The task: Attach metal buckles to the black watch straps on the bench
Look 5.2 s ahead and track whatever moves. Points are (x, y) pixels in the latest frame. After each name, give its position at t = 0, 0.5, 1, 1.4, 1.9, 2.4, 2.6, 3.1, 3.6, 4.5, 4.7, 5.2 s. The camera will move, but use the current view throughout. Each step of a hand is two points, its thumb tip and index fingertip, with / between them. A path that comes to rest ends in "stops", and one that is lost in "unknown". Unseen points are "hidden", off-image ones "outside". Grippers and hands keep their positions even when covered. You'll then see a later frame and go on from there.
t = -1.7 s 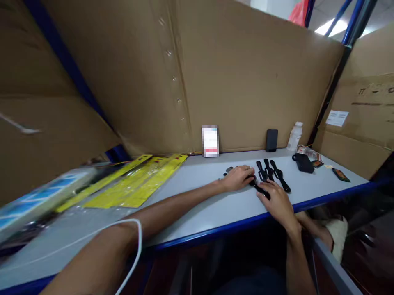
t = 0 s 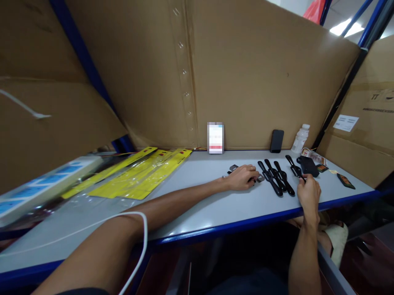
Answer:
black watch with strap: (295, 170) (286, 174) stops
small shiny watch insert: hidden hidden (259, 178) (258, 176) (257, 172) (257, 169) (261, 167) (260, 171) (261, 174) (263, 177) stops
left hand: (252, 180)/(254, 182) (250, 180)/(259, 180) (249, 177)/(251, 182) (257, 183)/(259, 175) (253, 181)/(259, 169) (258, 168)/(258, 167) (261, 168)/(262, 166) (260, 171)/(262, 168) (260, 172)/(262, 171) (260, 174)/(262, 174) (262, 176)/(262, 175) (263, 179)/(263, 178)
right hand: (302, 179)/(301, 176) (296, 178)/(295, 174) (274, 190)/(266, 187) (271, 189)/(264, 183) (271, 189)/(266, 182) stops

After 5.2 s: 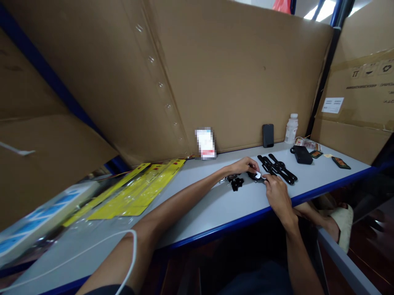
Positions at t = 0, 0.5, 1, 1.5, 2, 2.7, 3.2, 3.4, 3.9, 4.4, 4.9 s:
small black watch part: hidden hidden (236, 184) (236, 184) (235, 181) (248, 170) (256, 175) (256, 176) (256, 176) (256, 175) hidden
small metal buckle piece: hidden hidden hidden hidden hidden (226, 189) (226, 189) (226, 189) (224, 187) (233, 178) (252, 173)
left hand: (258, 174)/(258, 174) (258, 175)/(258, 174) (236, 169)/(241, 170) (227, 183)/(237, 181) (233, 185)/(238, 180) (249, 169)/(249, 169) (252, 170)/(258, 168) (235, 175)/(239, 180) (223, 190)/(225, 192) (232, 181)/(235, 183) (253, 172)/(254, 174)

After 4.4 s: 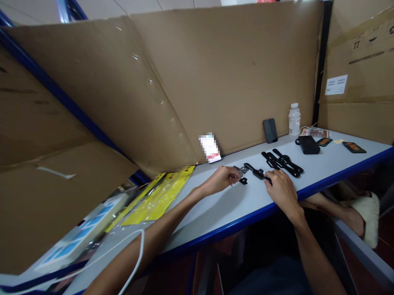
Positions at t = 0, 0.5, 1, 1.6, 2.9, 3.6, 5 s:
small metal buckle piece: (238, 177) (257, 170) hidden hidden hidden hidden hidden
left hand: (237, 180)/(240, 181) (258, 169)/(259, 171) (260, 170)/(263, 173) (258, 169)/(260, 173) (258, 169)/(260, 171) (258, 171)/(260, 174) (262, 170)/(264, 172)

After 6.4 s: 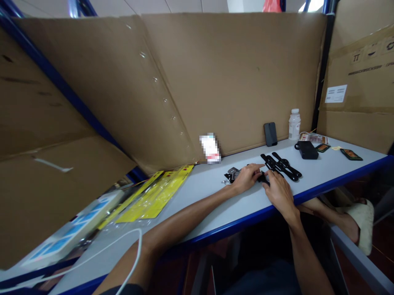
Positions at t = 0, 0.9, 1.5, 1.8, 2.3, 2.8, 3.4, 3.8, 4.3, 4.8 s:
left hand: (260, 173)/(265, 171) (260, 172)/(265, 172) (262, 173)/(266, 173) (262, 175)/(267, 173) (262, 172)/(262, 173) (264, 172)/(260, 179) (259, 174)/(260, 176) (260, 173)/(257, 178) (261, 173)/(259, 177) (257, 173)/(262, 175)

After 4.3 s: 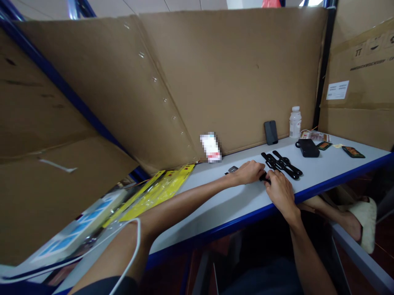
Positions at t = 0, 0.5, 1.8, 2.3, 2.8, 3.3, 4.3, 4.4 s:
left hand: (262, 171)/(260, 176) (258, 171)/(263, 174) (261, 171)/(263, 174) (261, 172)/(267, 171) (261, 170)/(266, 169) (262, 172)/(266, 171) (261, 172)/(266, 174) (263, 172)/(266, 175)

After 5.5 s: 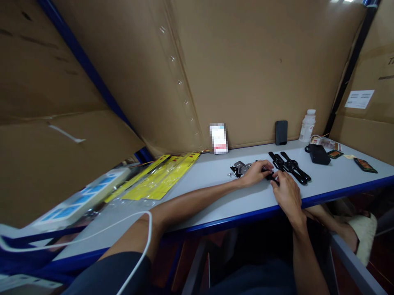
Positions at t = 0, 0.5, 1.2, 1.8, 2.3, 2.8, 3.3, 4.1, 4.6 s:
left hand: (268, 172)/(273, 171) (271, 173)/(274, 173) (267, 172)/(272, 175) (273, 175)/(273, 175) (270, 173)/(273, 172) (266, 172)/(273, 174) (272, 173)/(270, 170) (270, 181)/(271, 175) (269, 179)/(269, 176)

